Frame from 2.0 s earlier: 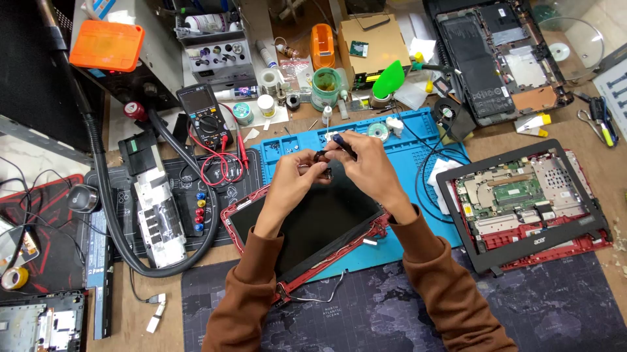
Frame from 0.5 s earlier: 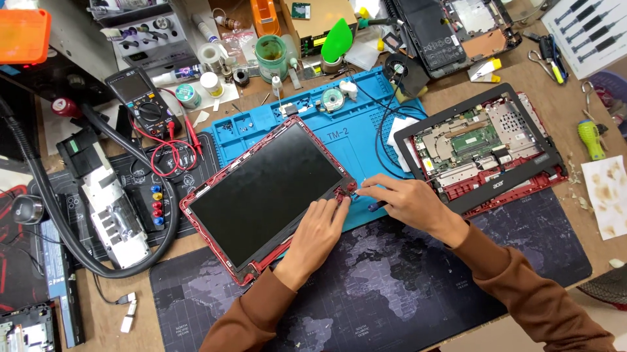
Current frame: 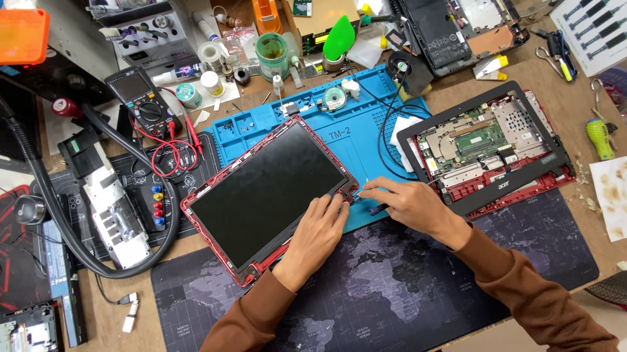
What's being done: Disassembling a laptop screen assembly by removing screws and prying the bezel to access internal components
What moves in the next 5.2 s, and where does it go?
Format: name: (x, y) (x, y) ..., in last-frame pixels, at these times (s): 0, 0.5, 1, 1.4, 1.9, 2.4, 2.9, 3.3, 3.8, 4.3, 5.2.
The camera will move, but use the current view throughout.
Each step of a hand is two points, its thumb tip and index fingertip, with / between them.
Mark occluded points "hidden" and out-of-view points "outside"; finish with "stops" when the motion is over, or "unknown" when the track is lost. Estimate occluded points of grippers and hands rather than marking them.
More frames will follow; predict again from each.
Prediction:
blue-handled precision screwdriver: (377, 209) (377, 209) (370, 201) (372, 165) (373, 145) (316, 133) (263, 119) (265, 117) (291, 110) (289, 121) (382, 166)
left hand: (337, 215)/(346, 206) (340, 218)/(350, 200) (342, 214)/(349, 197) (344, 213)/(351, 191) (350, 211)/(346, 188) (304, 186)/(299, 169) (236, 130)/(235, 128) (239, 127)/(240, 124) (245, 131)/(247, 131) (245, 139)/(250, 141) (335, 198)/(346, 187)
right hand: (389, 194)/(368, 197) (384, 196)/(365, 199) (378, 197)/(369, 202) (387, 172)/(363, 160) (363, 147)/(357, 135) (320, 133)/(315, 123) (269, 119)/(262, 112) (271, 118)/(263, 112) (297, 111)/(292, 103) (296, 122)/(297, 114) (389, 167)/(411, 146)

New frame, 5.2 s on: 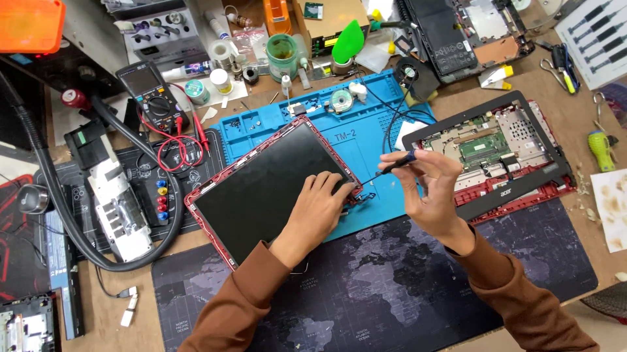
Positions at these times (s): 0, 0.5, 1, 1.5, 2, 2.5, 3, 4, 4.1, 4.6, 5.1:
blue-handled precision screwdriver: (391, 166) (388, 172) (383, 168) (379, 163) (381, 169) (369, 170) (350, 149) (281, 110) (282, 110) (289, 104) (296, 103)
left hand: (340, 199)/(351, 188) (336, 195)/(349, 191) (336, 196)/(351, 192) (338, 196)/(351, 191) (343, 200)/(351, 191) (342, 203)/(352, 191) (327, 205)/(340, 194) (242, 126)/(246, 121) (240, 125)/(245, 119) (238, 125)/(239, 124) (243, 124)/(240, 116)
right hand: (396, 169)/(420, 148) (383, 175)/(406, 160) (385, 166)/(398, 160) (384, 160)/(390, 153) (379, 165)/(396, 159) (370, 165)/(380, 158) (347, 153)/(355, 120) (281, 115)/(275, 101) (282, 115)/(277, 100) (287, 112)/(283, 96) (292, 110)/(288, 96)

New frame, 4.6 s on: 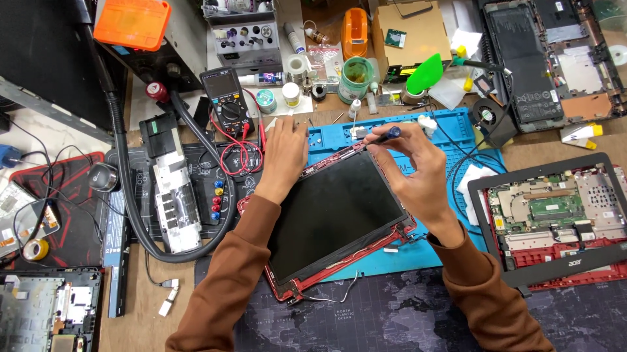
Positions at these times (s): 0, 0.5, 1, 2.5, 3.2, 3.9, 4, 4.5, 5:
blue-handled precision screwdriver: (378, 139) (388, 140) (362, 162) (365, 168) (288, 185) (210, 202) (211, 202) (199, 199) (200, 200)
left hand: (302, 139)/(303, 138) (305, 138)/(305, 130) (277, 187)/(279, 185) (287, 183)/(290, 183) (225, 224)/(231, 214) stops
right hand: (373, 145)/(374, 131) (381, 145)/(382, 133) (359, 163)/(370, 153) (355, 170)/(372, 158) (292, 190)/(318, 162) (214, 205)/(203, 189) (217, 207)/(207, 190) (198, 211)/(193, 190) (201, 203)/(194, 190)

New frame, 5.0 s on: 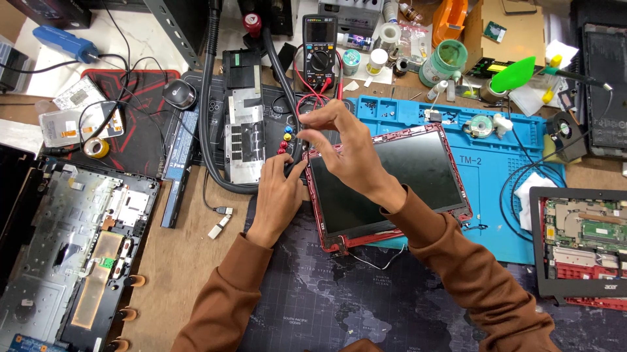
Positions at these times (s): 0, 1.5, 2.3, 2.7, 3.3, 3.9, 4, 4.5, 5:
blue-handled precision screwdriver: (306, 130) (296, 140) (477, 95) (518, 85) (544, 79) (587, 74) (583, 75) stops
left hand: (292, 174)/(305, 164) (293, 176)/(302, 166) (355, 139)/(357, 132) (380, 111)/(380, 112) (382, 109)/(382, 109) (425, 108)/(422, 111) (423, 108)/(421, 112) (430, 106)/(427, 109) (432, 105)/(428, 108)
right hand: (305, 134)/(304, 119) (294, 148)/(290, 127) (471, 93)/(520, 68) (511, 84)/(569, 58) (533, 79)/(598, 54) (597, 71)/outside (591, 71)/outside (588, 73)/outside (585, 71)/outside

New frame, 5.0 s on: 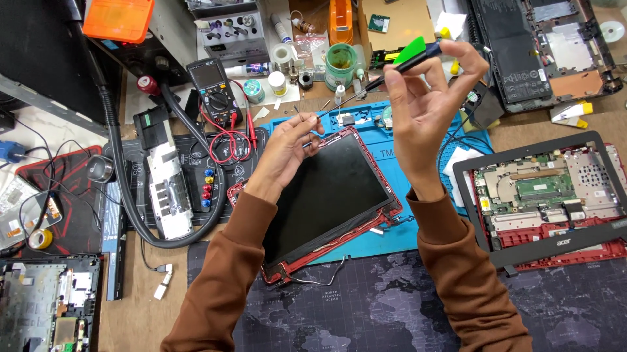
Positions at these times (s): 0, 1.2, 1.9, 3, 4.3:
blue-handled precision screwdriver: (385, 78) (425, 178) (426, 179) (424, 177) (406, 168)
left hand: (316, 118)/(316, 122) (378, 220)/(389, 200) (379, 226)/(395, 202) (379, 223)/(396, 201) (269, 221)/(254, 202)
right hand: (391, 68)/(440, 52) (429, 179)/(451, 158) (424, 176)/(443, 165) (426, 170)/(446, 160) (400, 173)/(394, 166)

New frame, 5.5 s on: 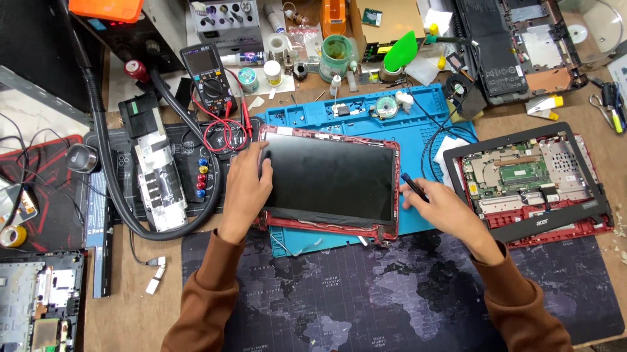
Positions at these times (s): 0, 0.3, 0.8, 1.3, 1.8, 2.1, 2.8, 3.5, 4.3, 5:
blue-handled precision screwdriver: (414, 188) (414, 166) (394, 126) (403, 132) (399, 130) (357, 135) (271, 173) (268, 176) (255, 200) (242, 224)
left hand: (268, 161)/(270, 144) (268, 160)/(267, 147) (287, 117)/(286, 121) (284, 116)/(290, 120) (274, 122)/(272, 122) (247, 174)/(249, 173) (230, 194)/(234, 193) (224, 192)/(229, 191) (221, 190)/(230, 175) (224, 191)/(236, 179)
right hand: (406, 194)/(401, 201) (401, 172)/(405, 177) (385, 129)/(376, 112) (395, 130)/(390, 117) (397, 127)/(400, 118) (361, 135)/(364, 126) (276, 173)/(273, 165) (275, 175)/(272, 168) (260, 206)/(263, 187) (245, 234)/(244, 227)

